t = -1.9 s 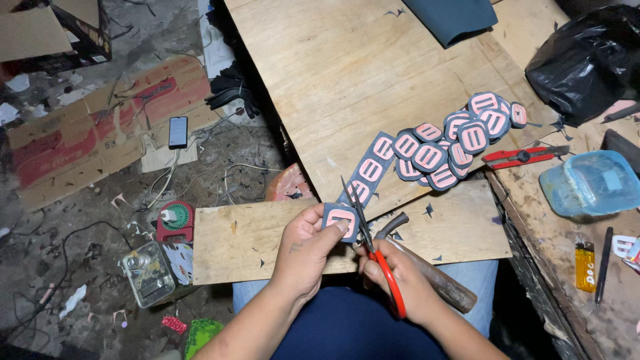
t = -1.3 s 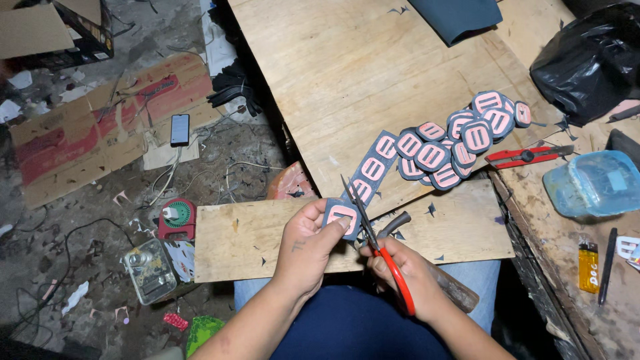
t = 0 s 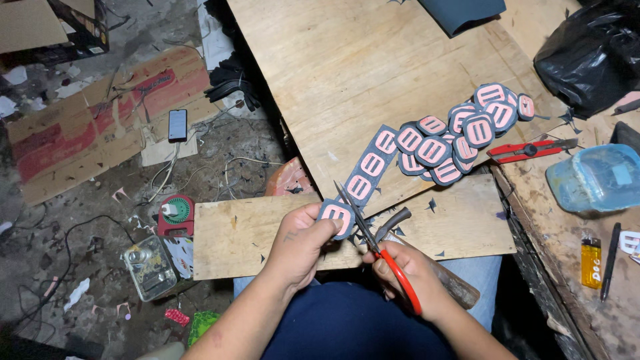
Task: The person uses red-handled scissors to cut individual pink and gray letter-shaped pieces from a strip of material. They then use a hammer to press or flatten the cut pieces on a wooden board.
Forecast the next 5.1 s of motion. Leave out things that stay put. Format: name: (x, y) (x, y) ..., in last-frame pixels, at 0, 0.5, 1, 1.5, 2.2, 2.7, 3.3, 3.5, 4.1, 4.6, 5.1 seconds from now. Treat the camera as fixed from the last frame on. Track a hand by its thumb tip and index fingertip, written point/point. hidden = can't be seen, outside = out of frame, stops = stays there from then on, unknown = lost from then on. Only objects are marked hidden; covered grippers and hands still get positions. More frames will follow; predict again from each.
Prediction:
red-handled scissors: (375, 247) (375, 246) (375, 247) (375, 245) (375, 249) (377, 252) (503, 151) (414, 203) (382, 235) (388, 234) (388, 226)
gray strip with pink shapes: (371, 166) (371, 166) (371, 166) (371, 166) (371, 166) (371, 166) (371, 166) (371, 166) (371, 166) (353, 183) (347, 201)
pink and gray piece: (336, 218) (330, 215) (340, 223) (328, 215) (337, 227) (330, 230) (446, 148) (448, 138) stops
left hand: (339, 223)/(348, 218) (332, 219)/(334, 206) (343, 223)/(352, 219) (329, 218)/(329, 204) (340, 227)/(348, 225) (333, 232)/(342, 230) (354, 248)/(354, 233) (349, 232)/(354, 225) (304, 183)/(302, 177) (325, 214)/(321, 204) (346, 237)/(343, 227)
right hand: (376, 263)/(366, 263) (374, 259)/(367, 259) (375, 261)/(364, 259) (375, 261)/(372, 263) (374, 264)/(366, 263) (375, 272)/(372, 269) (461, 165)/(456, 166) (424, 213)/(400, 221) (403, 239)/(370, 263) (371, 261)/(377, 244) (372, 246)/(379, 226)

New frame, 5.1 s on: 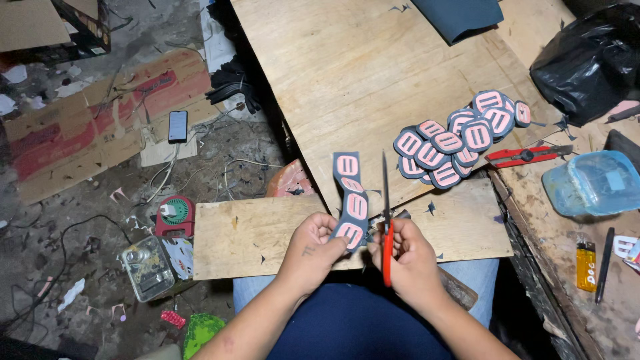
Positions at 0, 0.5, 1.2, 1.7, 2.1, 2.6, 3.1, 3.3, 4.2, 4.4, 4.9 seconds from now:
red-handled scissors: (387, 228) (395, 248) (393, 260) (397, 262) (393, 270) (393, 270) (393, 241) (390, 217) (390, 260) stops
gray strip with pink shapes: (351, 200) (343, 192) (347, 219) (347, 218) (348, 223) (346, 225) (352, 200) (335, 202) (323, 212) (334, 219) (333, 219)
pink and gray piece: hidden hidden hidden hidden hidden hidden (344, 250) (351, 246) (356, 177) stops
left hand: (346, 238)/(343, 228) (336, 225)/(343, 200) (338, 246)/(356, 203) (338, 249)/(354, 205) (341, 251)/(355, 209) (343, 256)/(355, 213) (347, 258)/(349, 204) (335, 249)/(330, 200) (321, 248)/(332, 199) (331, 255)/(344, 204) (332, 255)/(343, 203)
right hand: (372, 248)/(379, 228) (395, 275)/(392, 264) (399, 288)/(395, 275) (401, 285)/(401, 282) (400, 291)/(392, 283) (398, 294)/(397, 287) (376, 272)/(377, 247) (367, 249)/(372, 226) (398, 283)/(394, 279) (396, 291)/(394, 280) (399, 279)/(398, 281)

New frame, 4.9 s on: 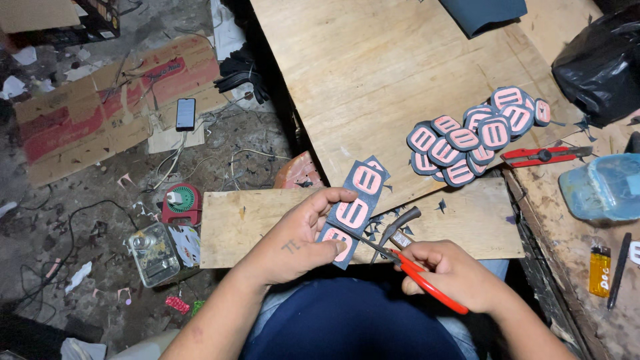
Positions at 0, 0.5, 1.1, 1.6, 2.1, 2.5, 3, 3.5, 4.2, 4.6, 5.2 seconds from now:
red-handled scissors: (394, 257) (393, 260) (396, 267) (396, 213) (397, 224) (385, 256) (388, 257) (409, 255) (399, 251) (384, 246) (388, 249)
gray strip with pink shapes: (352, 213) (355, 217) (351, 200) (336, 190) (313, 200) (338, 221) (339, 224) hidden hidden hidden hidden
pink and gray piece: hidden hidden (335, 245) (362, 235) (376, 187) stops
pink and gray piece: hidden hidden hidden hidden hidden hidden hidden (340, 214) (335, 200) (349, 216) (351, 220)
pink and gray piece: hidden hidden hidden hidden hidden hidden hidden (356, 184) (343, 154) stops
left hand: (341, 249)/(354, 197) (345, 254)/(359, 201) (339, 249)/(348, 193) (338, 225)/(331, 190) (318, 214)/(312, 177) (338, 241)/(347, 198) (337, 245)/(349, 198) (347, 215)/(355, 171) (341, 197)/(330, 171) (354, 216)/(346, 191) (352, 220)/(343, 193)
right hand: (407, 275)/(405, 278) (402, 283)/(397, 278) (408, 304)/(403, 285) (373, 242)/(379, 223) (395, 246)/(399, 243) (390, 283)/(390, 274) (398, 275)/(401, 280) (415, 281)/(398, 274) (398, 271)/(388, 261) (383, 267)/(373, 255) (391, 267)/(376, 262)

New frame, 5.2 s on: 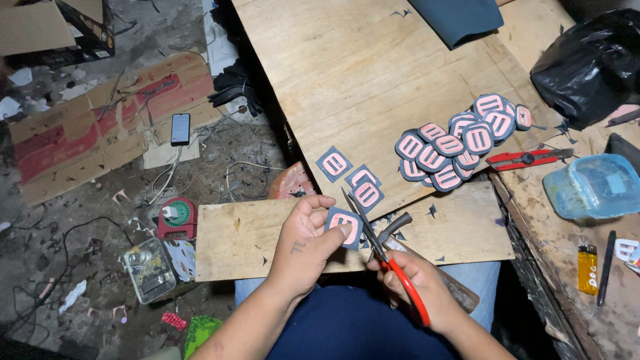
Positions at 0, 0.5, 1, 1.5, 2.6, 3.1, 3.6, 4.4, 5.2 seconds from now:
red-handled scissors: (382, 255) (384, 257) (384, 257) (382, 258) (390, 264) (385, 259) (388, 263) (386, 263) (391, 266)
pink and gray piece: (343, 228) (341, 224) (343, 225) (343, 229) (340, 228) (350, 239) stops
left hand: (344, 228)/(335, 202) (345, 224)/(333, 206) (345, 226)/(334, 207) (345, 230)/(346, 213) (341, 227)/(335, 210) (358, 238)/(361, 229) (349, 240)/(357, 234) (356, 241)/(358, 231) (353, 241)/(361, 236)
right hand: (385, 273)/(370, 269) (385, 277)/(373, 268) (385, 273)/(372, 269) (381, 277)/(372, 268) (391, 285)/(386, 283) (383, 281)/(374, 270) (391, 287)/(381, 277) (386, 286)/(376, 272) (395, 287)/(386, 282)

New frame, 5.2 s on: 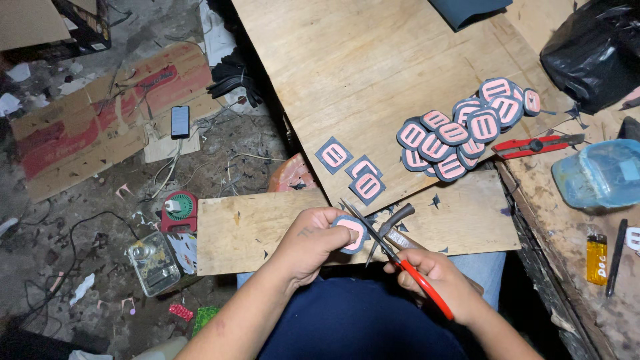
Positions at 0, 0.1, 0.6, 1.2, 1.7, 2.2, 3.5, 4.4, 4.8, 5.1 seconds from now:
red-handled scissors: (394, 257) (393, 255) (403, 220) (390, 223) (378, 240) (383, 234) (386, 238) (383, 241) (384, 241) (387, 246)
pink and gray piece: (348, 234) (346, 233) (382, 246) (435, 155) stops
pink and gray piece: (333, 155) (333, 155) (333, 155) (333, 155) (333, 155) (328, 165) (354, 211) (351, 221) (352, 222) (344, 213)
left hand: (355, 234)/(363, 228) (354, 233)/(362, 230) (379, 246)/(386, 241) (359, 226)/(367, 217) (299, 169)/(285, 149) (331, 178)/(321, 155) (356, 206)/(352, 194) (357, 217)/(349, 199) (357, 219)/(350, 200) (349, 214)/(342, 195)
right hand: (398, 279)/(389, 273) (396, 278)/(390, 273) (389, 253)/(389, 230) (404, 233)/(387, 243) (400, 247)/(378, 270) (397, 243)/(378, 261) (391, 254)/(375, 252) (381, 261)/(372, 251) (383, 261)/(376, 252) (389, 264)/(379, 260)

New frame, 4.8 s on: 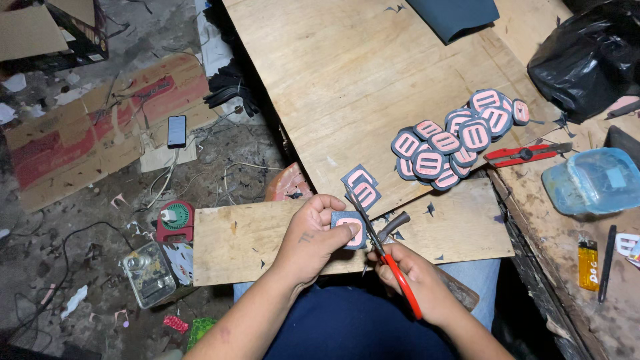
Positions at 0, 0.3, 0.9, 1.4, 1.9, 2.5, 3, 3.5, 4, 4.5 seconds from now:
red-handled scissors: (380, 249) (383, 254) (384, 252) (381, 248) (385, 254) (387, 258) (385, 259) (394, 253) (487, 157) (362, 249)
pink and gray piece: (348, 230) (340, 222) (337, 210) (351, 222) (344, 225) (340, 228) (347, 236) (349, 234) (440, 157) (442, 149)
left hand: (353, 227)/(346, 209) (345, 222)/(338, 203) (337, 210)/(338, 204) (355, 222)/(364, 217) (348, 223)/(357, 222) (348, 229)/(353, 223) (352, 233)/(359, 229) (353, 236)/(356, 227) (360, 236)/(369, 232) (338, 205)/(347, 208)
right hand: (379, 269)/(372, 260) (386, 272)/(376, 268) (385, 269)/(377, 270) (383, 265)/(368, 256) (388, 272)/(378, 270) (389, 276)/(378, 267) (388, 276)/(378, 272) (390, 273)/(384, 267) (454, 172)/(451, 172) (383, 253)/(360, 277)

